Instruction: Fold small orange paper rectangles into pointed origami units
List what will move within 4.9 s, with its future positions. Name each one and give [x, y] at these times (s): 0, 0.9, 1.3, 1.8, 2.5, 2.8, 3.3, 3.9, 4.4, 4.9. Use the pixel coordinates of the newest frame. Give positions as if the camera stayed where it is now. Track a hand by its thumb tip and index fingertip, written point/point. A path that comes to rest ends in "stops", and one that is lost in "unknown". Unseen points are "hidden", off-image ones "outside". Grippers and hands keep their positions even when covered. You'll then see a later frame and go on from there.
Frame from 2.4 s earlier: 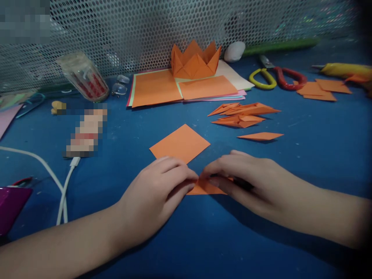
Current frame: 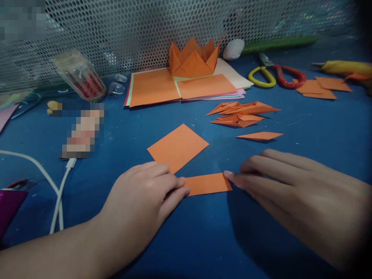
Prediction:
small folded orange paper: [205, 184] [204, 175] [209, 179] [203, 176] [205, 184] [207, 179] [208, 179] [217, 193] [230, 200] [229, 199]
left hand: [180, 183]/[177, 194] [175, 178]/[194, 187] [193, 186]/[203, 195] [198, 189]/[194, 205] [190, 186]/[199, 201] [195, 196]/[198, 198] [201, 203]/[200, 204] [198, 193]/[197, 191] [209, 206]/[207, 195] [200, 201]/[205, 194]
right hand: [247, 183]/[230, 195] [226, 199]/[206, 208] [223, 200]/[200, 204] [204, 190]/[205, 196] [208, 183]/[210, 199] [209, 182]/[218, 197] [211, 178]/[223, 198] [215, 173]/[208, 188] [218, 174]/[202, 177] [225, 168]/[205, 178]

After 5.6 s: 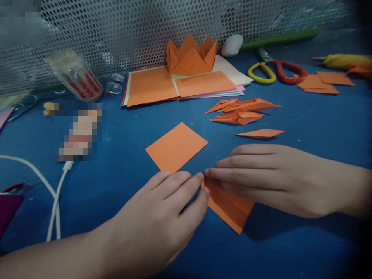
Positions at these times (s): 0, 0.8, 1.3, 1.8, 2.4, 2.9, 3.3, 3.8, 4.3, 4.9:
small folded orange paper: [230, 203] [229, 203] [226, 195] [216, 177] [213, 175] [211, 178] [212, 175] [208, 175] [210, 176] [212, 176]
left hand: [204, 203]/[206, 193] [200, 202]/[205, 191] [201, 205]/[203, 190] [203, 211]/[211, 199] [205, 209]/[207, 196] [201, 204]/[202, 198] [203, 206]/[205, 199] [200, 198]/[202, 190] [196, 198]/[199, 194] [198, 210]/[209, 193]
right hand: [243, 182]/[213, 190] [236, 181]/[220, 190] [215, 202]/[210, 197] [233, 197]/[218, 198] [231, 189]/[218, 198] [217, 182]/[219, 198] [215, 186]/[211, 197] [210, 177]/[211, 195] [209, 178]/[227, 194] [214, 173]/[227, 194]

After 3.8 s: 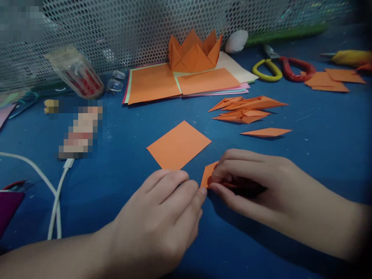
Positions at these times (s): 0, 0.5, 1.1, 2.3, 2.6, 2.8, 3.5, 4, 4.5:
small folded orange paper: [212, 174] [214, 176] [217, 176] [229, 180] [228, 178] [230, 192] [234, 199] [235, 203] [234, 199]
left hand: [205, 199]/[205, 191] [201, 199]/[203, 194] [202, 211]/[213, 193] [201, 211]/[213, 190] [207, 214]/[216, 190] [207, 214]/[214, 190] [211, 213]/[213, 192] [211, 213]/[207, 193] [211, 215]/[214, 193]
right hand: [214, 177]/[216, 196] [213, 178]/[232, 194] [219, 173]/[232, 194] [217, 184]/[209, 178] [213, 186]/[202, 167] [215, 178]/[202, 168] [221, 174]/[205, 184] [239, 187]/[210, 192] [225, 182]/[205, 192]

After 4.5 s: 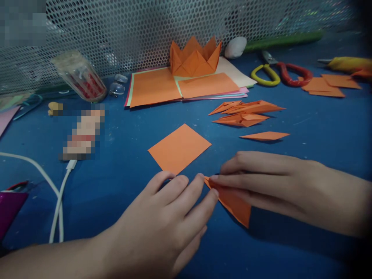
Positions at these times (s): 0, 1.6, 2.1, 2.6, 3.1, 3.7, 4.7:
small folded orange paper: [234, 201] [234, 197] [226, 195] [218, 189] [220, 189] [222, 198] [223, 202]
left hand: [211, 215]/[214, 195] [203, 227]/[225, 206] [208, 232]/[228, 213] [207, 215]/[210, 216] [211, 217]/[216, 222] [223, 248]/[236, 248] [224, 249]/[230, 208]

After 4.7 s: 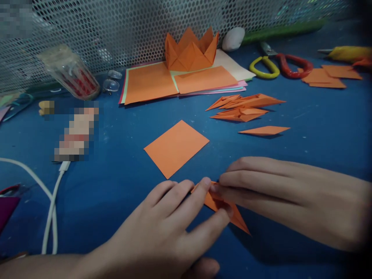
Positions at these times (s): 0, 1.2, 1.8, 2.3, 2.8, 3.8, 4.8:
small folded orange paper: [221, 201] [222, 201] [221, 196] [222, 193] [222, 191] [218, 188] [218, 184]
left hand: [224, 252]/[229, 207] [217, 251]/[230, 212] [221, 247]/[215, 182] [213, 232]/[214, 200] [219, 229]/[212, 197] [214, 227]/[212, 203] [211, 226]/[215, 210]

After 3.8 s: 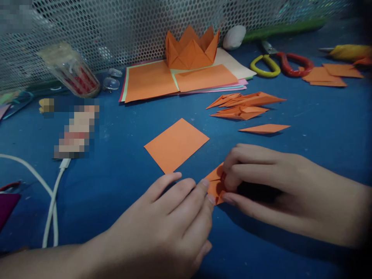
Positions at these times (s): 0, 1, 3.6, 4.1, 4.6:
left hand: [213, 222]/[212, 200] [210, 222]/[214, 206] [218, 232]/[216, 207] [213, 232]/[216, 208] [218, 230]/[214, 207]
right hand: [221, 187]/[230, 203] [220, 180]/[233, 199] unknown

